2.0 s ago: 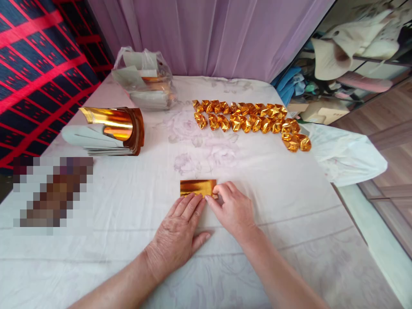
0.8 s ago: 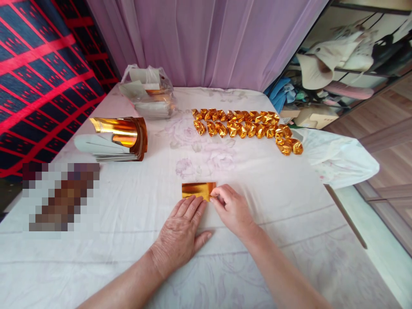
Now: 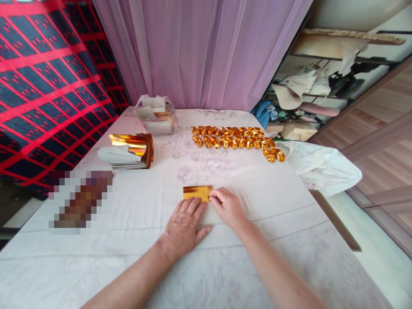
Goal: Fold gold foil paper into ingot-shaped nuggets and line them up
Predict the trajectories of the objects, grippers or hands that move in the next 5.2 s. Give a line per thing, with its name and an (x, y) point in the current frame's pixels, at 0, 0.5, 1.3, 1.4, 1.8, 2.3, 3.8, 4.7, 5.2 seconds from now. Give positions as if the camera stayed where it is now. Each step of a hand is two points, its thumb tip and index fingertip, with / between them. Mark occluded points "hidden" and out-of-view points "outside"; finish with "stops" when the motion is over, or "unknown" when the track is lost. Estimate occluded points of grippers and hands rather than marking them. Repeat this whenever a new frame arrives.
left hand: (210, 228)/(206, 205) (210, 225)/(205, 204) (200, 227)/(197, 206) (202, 226)/(201, 205) (202, 224)/(196, 205) (194, 223)/(187, 206) (198, 220)/(195, 202) (193, 220)/(192, 204) (186, 215)/(187, 204)
right hand: (213, 197)/(209, 198) (210, 197)/(207, 199) (211, 197)/(208, 199) (211, 197)/(208, 199) (211, 197)/(208, 200) (211, 197)/(208, 200) (212, 209)/(207, 202) (216, 208)/(212, 203) (216, 208)/(211, 202)

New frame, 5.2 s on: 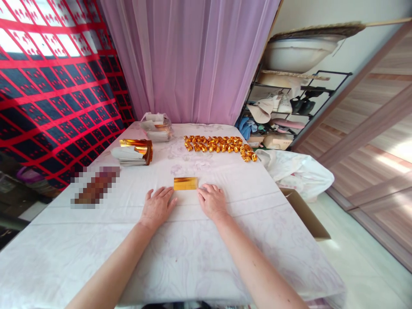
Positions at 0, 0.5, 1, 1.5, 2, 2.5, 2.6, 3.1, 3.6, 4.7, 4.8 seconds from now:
gold foil paper sheet with white back: (185, 184) (187, 185) (187, 184) (187, 185) (190, 192) stops
left hand: (175, 198)/(177, 191) (174, 198)/(175, 191) (174, 191)/(173, 186) (174, 192)/(176, 188) (169, 194)/(180, 192) (183, 204)/(186, 195) (184, 203)/(186, 194) (181, 203)/(185, 195) (192, 203)/(191, 192) (186, 203)/(185, 194) (186, 203)/(185, 194)
right hand: (200, 194)/(197, 191) (202, 193)/(201, 190) (202, 191)/(199, 185) (204, 188)/(198, 181) (205, 191)/(198, 193) (205, 191)/(197, 186) (196, 197)/(190, 190) (198, 203)/(196, 193) (200, 203)/(198, 193) (194, 200)/(193, 192) (197, 198)/(196, 191)

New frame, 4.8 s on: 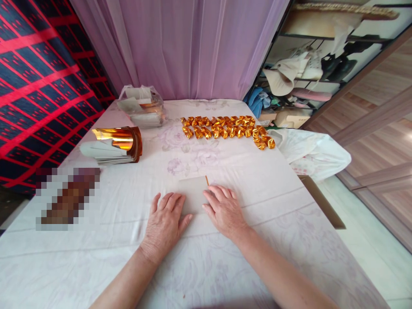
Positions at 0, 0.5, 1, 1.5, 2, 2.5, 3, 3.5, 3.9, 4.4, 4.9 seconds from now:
gold foil paper sheet with white back: (194, 195) (195, 195) (196, 194) (196, 195) (196, 195) (196, 196) (194, 171) (189, 189) (192, 194) stops
left hand: (190, 213)/(187, 198) (190, 213)/(187, 197) (188, 213)/(187, 195) (187, 212)/(186, 198) (186, 212)/(186, 199) (187, 212)/(187, 199) (178, 206)/(172, 185) (168, 201)/(171, 186) (179, 208)/(185, 197) (183, 207)/(183, 195) (191, 213)/(186, 199)
right hand: (203, 204)/(201, 194) (209, 178)/(201, 174) (205, 182)/(200, 175) (204, 184)/(200, 179) (204, 184)/(200, 177) (207, 183)/(203, 177) (211, 171)/(206, 171) (203, 197)/(198, 201) (206, 208)/(200, 213) (201, 205)/(197, 195) (198, 205)/(197, 194)

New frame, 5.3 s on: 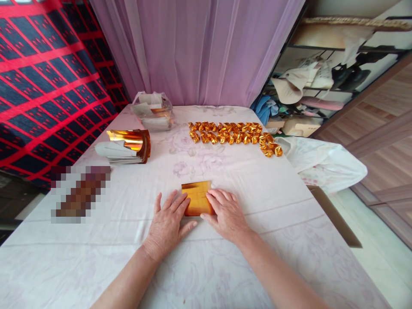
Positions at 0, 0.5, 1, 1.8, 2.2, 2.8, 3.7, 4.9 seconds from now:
left hand: (196, 221)/(190, 200) (189, 213)/(189, 201) (190, 219)/(195, 198) (212, 240)/(207, 205) stops
right hand: (201, 213)/(204, 196) (210, 204)/(207, 203) (208, 196)/(212, 201) stops

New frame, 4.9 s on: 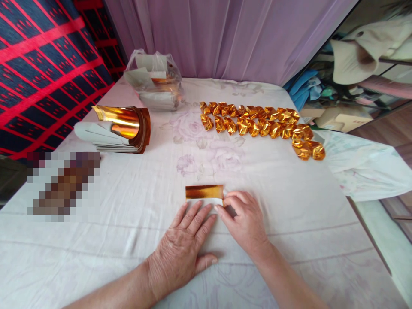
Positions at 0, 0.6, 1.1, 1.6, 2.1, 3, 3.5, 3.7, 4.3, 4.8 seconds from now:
left hand: (217, 259)/(217, 216) (216, 259)/(216, 216) (217, 258)/(217, 216) (217, 258)/(217, 215) (216, 256)/(215, 213) (217, 256)/(215, 213) (217, 255)/(215, 213) (217, 254)/(215, 213) (218, 250)/(215, 213) (207, 245)/(205, 212)
right hand: (219, 203)/(223, 209) (220, 202)/(225, 197) (223, 211)/(219, 201) (223, 210)/(219, 203) (222, 210)/(219, 204) (219, 207)/(221, 205) (225, 207)/(220, 204) (226, 206)/(220, 204) (220, 205)/(220, 201) (222, 204)/(220, 201)

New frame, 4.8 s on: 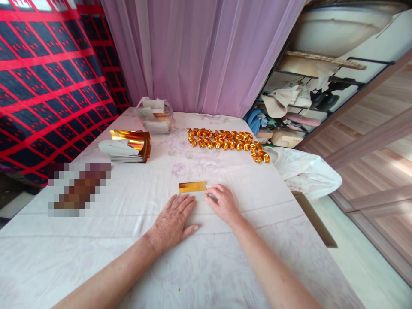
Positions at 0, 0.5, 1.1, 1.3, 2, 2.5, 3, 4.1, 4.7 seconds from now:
left hand: (197, 227)/(195, 203) (196, 226)/(194, 204) (195, 227)/(194, 203) (194, 226)/(192, 204) (186, 225)/(183, 206) (184, 226)/(183, 204) (184, 225)/(182, 205) (189, 225)/(188, 204) (187, 222)/(187, 204)
right hand: (207, 197)/(205, 195) (209, 192)/(205, 193) (196, 198)/(193, 198) (196, 198)/(192, 198) (196, 198)/(193, 199) (186, 200)/(191, 196) (198, 199)/(199, 200) (203, 198)/(204, 199) (191, 215)/(185, 206)

